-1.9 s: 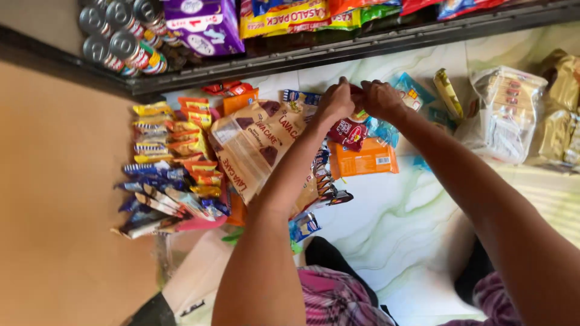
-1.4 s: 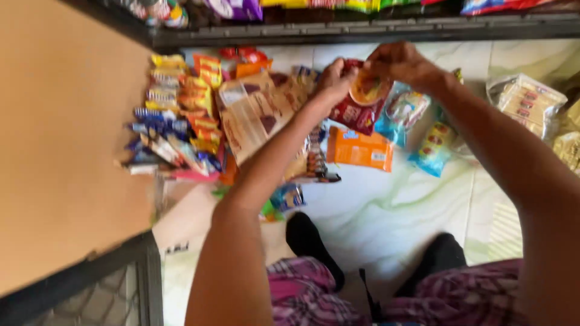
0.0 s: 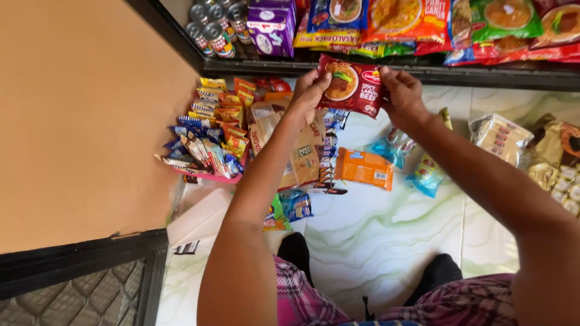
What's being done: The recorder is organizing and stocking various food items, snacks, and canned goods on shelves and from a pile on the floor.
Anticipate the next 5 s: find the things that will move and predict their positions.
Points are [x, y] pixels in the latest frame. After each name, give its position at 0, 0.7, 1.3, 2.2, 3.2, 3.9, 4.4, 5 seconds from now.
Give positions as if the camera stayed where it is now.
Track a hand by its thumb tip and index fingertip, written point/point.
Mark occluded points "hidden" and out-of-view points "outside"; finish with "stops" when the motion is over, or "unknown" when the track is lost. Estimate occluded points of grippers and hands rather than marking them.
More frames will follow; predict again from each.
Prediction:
dark red spicy beef noodle packet: [350, 86] [316, 8] outside outside outside outside hidden hidden
left hand: [333, 76]/[336, 75] [284, 1]/outside outside outside outside outside [282, 54]/[281, 50] [301, 161]/[295, 135]
right hand: [381, 70]/[381, 78] [335, 38]/outside outside outside outside outside [302, 52]/[300, 48] [315, 135]/[307, 127]

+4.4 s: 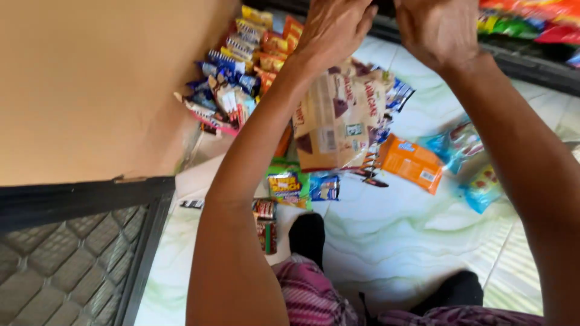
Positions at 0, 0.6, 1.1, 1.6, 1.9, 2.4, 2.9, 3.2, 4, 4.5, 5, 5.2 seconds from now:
beige Lava Cake bag: [338, 118] [361, 131] [458, 135] [506, 131] stops
white plastic tray of snack bars: [373, 149] [373, 149] [373, 149] [366, 135] [395, 150] [385, 172] [418, 161] [422, 153] stops
light blue clear noodle pack: hidden hidden [330, 135] [330, 135] [330, 135] [323, 151] [374, 120] [429, 107] [422, 96] [430, 94] [467, 91] [481, 76]
left hand: [372, 11]/[368, 3] [350, 141]/[348, 110] [327, 109]/[344, 78] [376, 141]/[371, 89] [402, 149]/[400, 119] [326, 143]/[328, 138] [345, 131]/[357, 96] [388, 124]/[375, 96] [347, 88]/[348, 105] [351, 79]/[352, 94] [394, 75]/[390, 77] [388, 71]/[390, 60]
right hand: [406, 12]/[404, 7] [370, 113]/[363, 102] [464, 131]/[459, 106] [411, 136]/[398, 102] [402, 110]/[397, 103] [400, 184]/[371, 155] [435, 168]/[429, 146] [417, 120]/[398, 125] [430, 72]/[431, 92] [444, 70]/[440, 91] [460, 77]/[434, 87] [459, 78]/[459, 68]

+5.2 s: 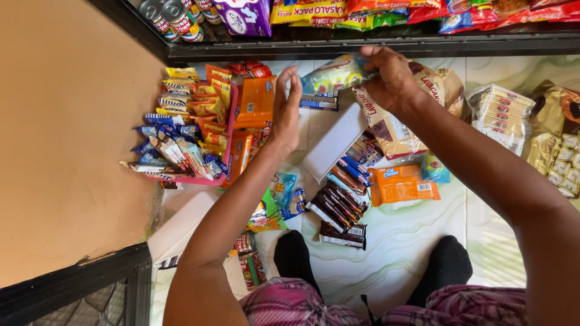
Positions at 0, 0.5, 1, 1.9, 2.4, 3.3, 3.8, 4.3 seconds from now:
light blue clear noodle pack: [338, 74] outside outside outside outside outside outside outside
left hand: [295, 79]/[296, 68] [294, 23]/outside outside outside outside outside outside outside
right hand: [365, 62]/[361, 54] outside outside outside outside outside outside outside

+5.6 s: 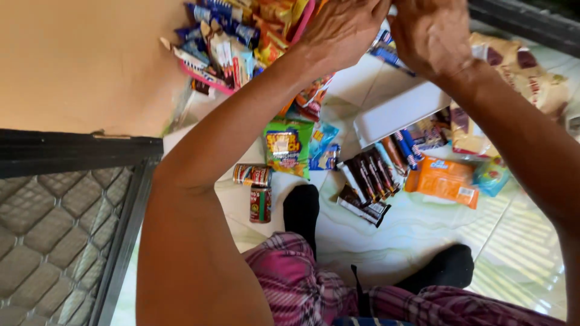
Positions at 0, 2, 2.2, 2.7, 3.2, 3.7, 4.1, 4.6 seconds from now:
light blue clear noodle pack: [323, 138] [451, 62] [460, 71] [551, 57] [536, 39] outside outside outside
right hand: [394, 23]/[395, 14] [502, 58]/[502, 59] [516, 62]/[514, 66] outside/[515, 60] [578, 54]/outside outside outside outside

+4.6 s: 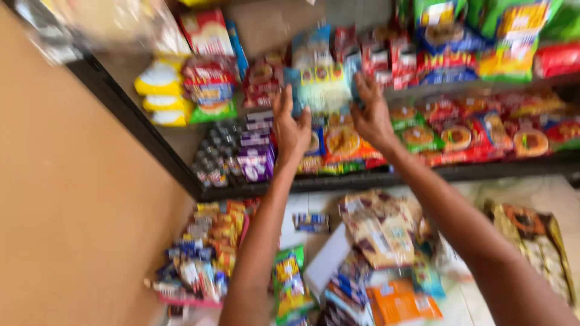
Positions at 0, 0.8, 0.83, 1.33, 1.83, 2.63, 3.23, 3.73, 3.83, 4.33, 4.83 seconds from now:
beige Lava Cake bag: [378, 228] [378, 228] [378, 228] [378, 228] [378, 228] [378, 228] [381, 202] [405, 186] stops
light blue clear noodle pack: [322, 88] [309, 83] [309, 82] [310, 86] [310, 92] hidden hidden hidden hidden hidden hidden
light blue clear noodle pack: [427, 276] [427, 276] [427, 276] [427, 276] [427, 276] [427, 276] [419, 230] [416, 190] [416, 189] [401, 183] [402, 183]
left hand: [306, 108]/[287, 83] [300, 99]/[281, 83] [302, 99]/[281, 82] [318, 107]/[304, 80] [321, 111]/[309, 82] [386, 163]/[383, 137] [379, 267]/[379, 251] [384, 195]/[383, 207] [385, 192]/[383, 203] [370, 174]/[369, 178] [365, 179]/[366, 185]
right hand: [354, 105]/[356, 74] [333, 98]/[333, 75] [332, 100]/[331, 76] [323, 107]/[317, 82] [325, 114]/[319, 86] [395, 166]/[393, 152] [427, 250]/[412, 233] [438, 185]/[429, 185] [440, 178]/[433, 181] [429, 171]/[427, 177] [433, 168]/[433, 172]

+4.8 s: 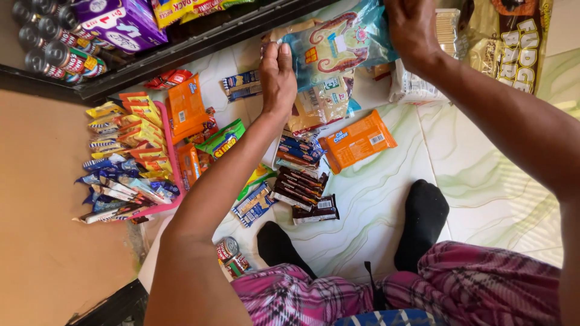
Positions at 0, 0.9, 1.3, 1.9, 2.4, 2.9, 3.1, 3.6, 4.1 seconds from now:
light blue clear noodle pack: [335, 45] outside outside outside outside outside outside outside hidden
left hand: [286, 43]/[290, 52] outside outside outside outside outside outside outside [340, 110]/[340, 66]
right hand: outside/[386, 4] outside outside outside outside outside outside outside [348, 71]/[347, 62]

